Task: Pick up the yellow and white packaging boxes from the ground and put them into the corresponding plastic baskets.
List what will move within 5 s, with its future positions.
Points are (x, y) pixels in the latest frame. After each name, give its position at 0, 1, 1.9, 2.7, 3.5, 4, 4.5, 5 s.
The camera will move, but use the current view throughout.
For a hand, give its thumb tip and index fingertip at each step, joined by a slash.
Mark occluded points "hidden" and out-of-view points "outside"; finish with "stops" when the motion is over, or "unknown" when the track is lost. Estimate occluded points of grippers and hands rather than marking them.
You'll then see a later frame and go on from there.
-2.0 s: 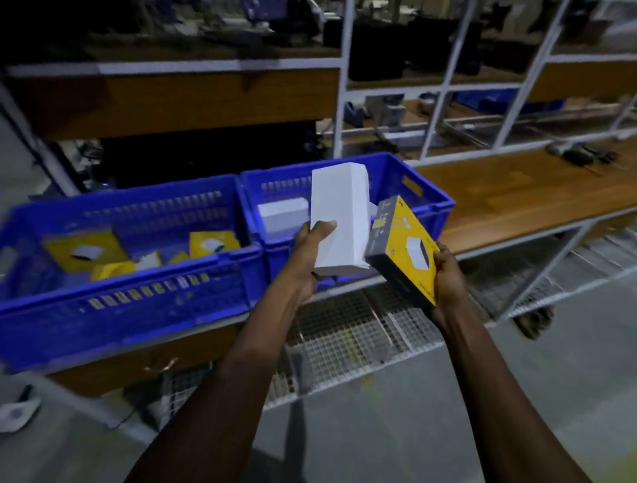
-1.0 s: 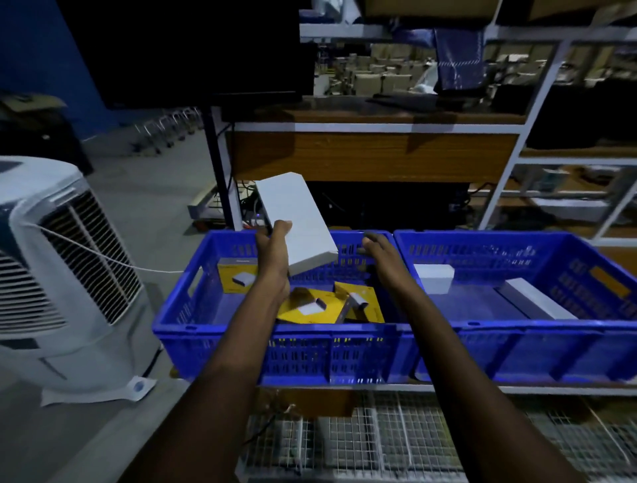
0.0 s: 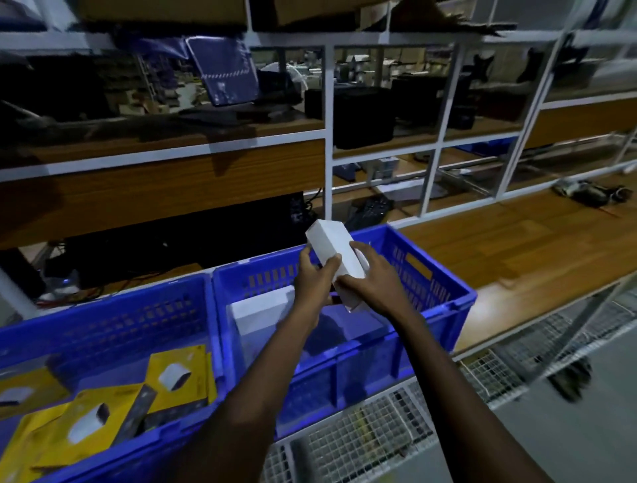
white carton: (337, 259) (382, 278) stops
left hand: (336, 258)/(312, 244) (467, 322)/(462, 279) outside outside outside outside outside outside
right hand: (339, 277)/(351, 243) (465, 321)/(478, 299) outside unknown

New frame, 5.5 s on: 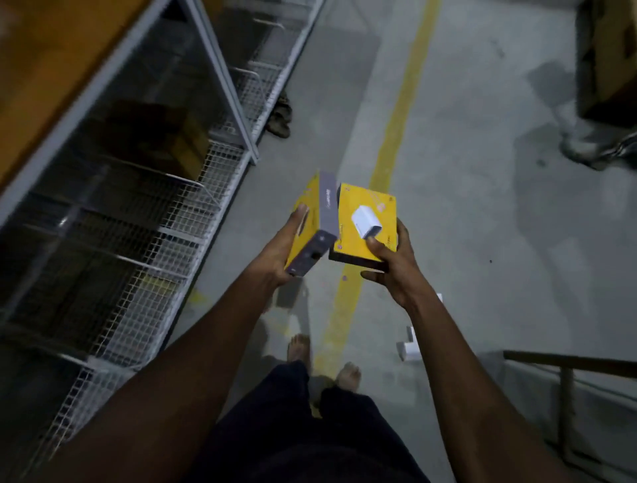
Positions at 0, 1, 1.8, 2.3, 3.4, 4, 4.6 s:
yellow charger box: (314, 223) outside hidden hidden hidden hidden hidden
yellow charger box: (365, 225) outside hidden hidden hidden hidden hidden
left hand: (306, 210)/(332, 230) outside unknown
right hand: (368, 237)/(387, 217) outside outside unknown

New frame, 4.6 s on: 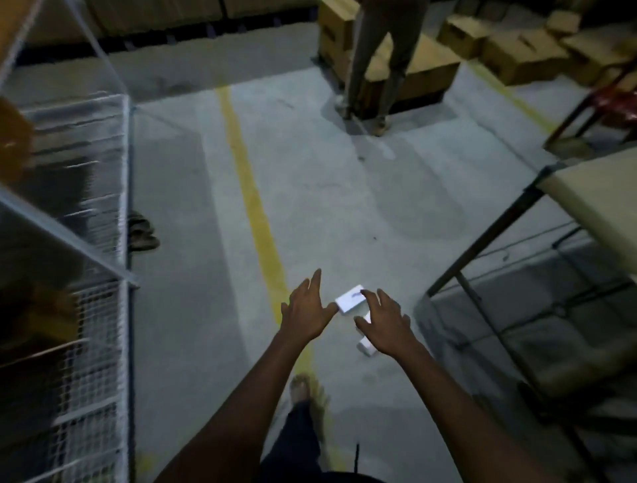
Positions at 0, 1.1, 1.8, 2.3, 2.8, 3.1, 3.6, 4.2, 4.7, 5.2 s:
white carton: (373, 318) (373, 318) (380, 306) (365, 262) (308, 214) (261, 220) (38, 343) outside hidden hidden
white carton: (367, 346) (377, 337) (384, 335) (382, 287) (353, 230) (311, 220) (139, 294) outside outside outside
left hand: (335, 304)/(316, 269) (366, 323)/(359, 316) (379, 315)/(370, 311) (364, 273)/(358, 267) (313, 231)/(299, 227) (273, 232)/(254, 234) (26, 339)/(72, 326) unknown
right hand: (356, 316)/(364, 290) (374, 326)/(386, 335) (384, 332)/(388, 331) (389, 282)/(380, 282) (363, 211)/(334, 228) (314, 203)/(300, 213) (116, 272)/(121, 297) outside unknown

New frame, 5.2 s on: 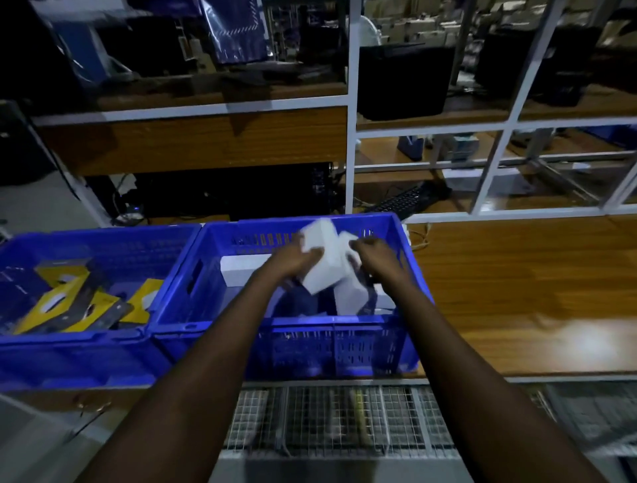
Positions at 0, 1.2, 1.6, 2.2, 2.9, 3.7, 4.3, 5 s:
left hand: (323, 248)/(304, 232) outside unknown
right hand: (349, 242)/(351, 250) outside unknown

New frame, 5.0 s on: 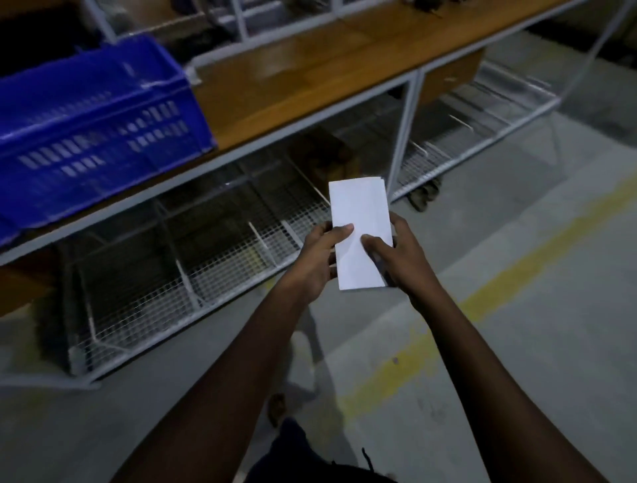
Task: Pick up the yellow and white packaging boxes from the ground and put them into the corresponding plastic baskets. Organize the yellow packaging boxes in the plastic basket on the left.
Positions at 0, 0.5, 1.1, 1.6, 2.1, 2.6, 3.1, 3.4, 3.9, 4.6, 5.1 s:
white carton with blue lettering: (361, 233) (191, 170) (107, 113) (119, 108) (152, 122) (152, 122) hidden hidden hidden hidden hidden
left hand: (351, 227)/(346, 223) (140, 147)/(151, 155) (55, 89)/(22, 92) (74, 72)/(45, 54) (6, 87)/outside outside outside outside outside outside outside
right hand: (364, 233)/(380, 211) (139, 168)/(163, 139) (59, 111)/(76, 71) (55, 66)/(82, 64) (6, 80)/outside outside outside outside outside outside outside

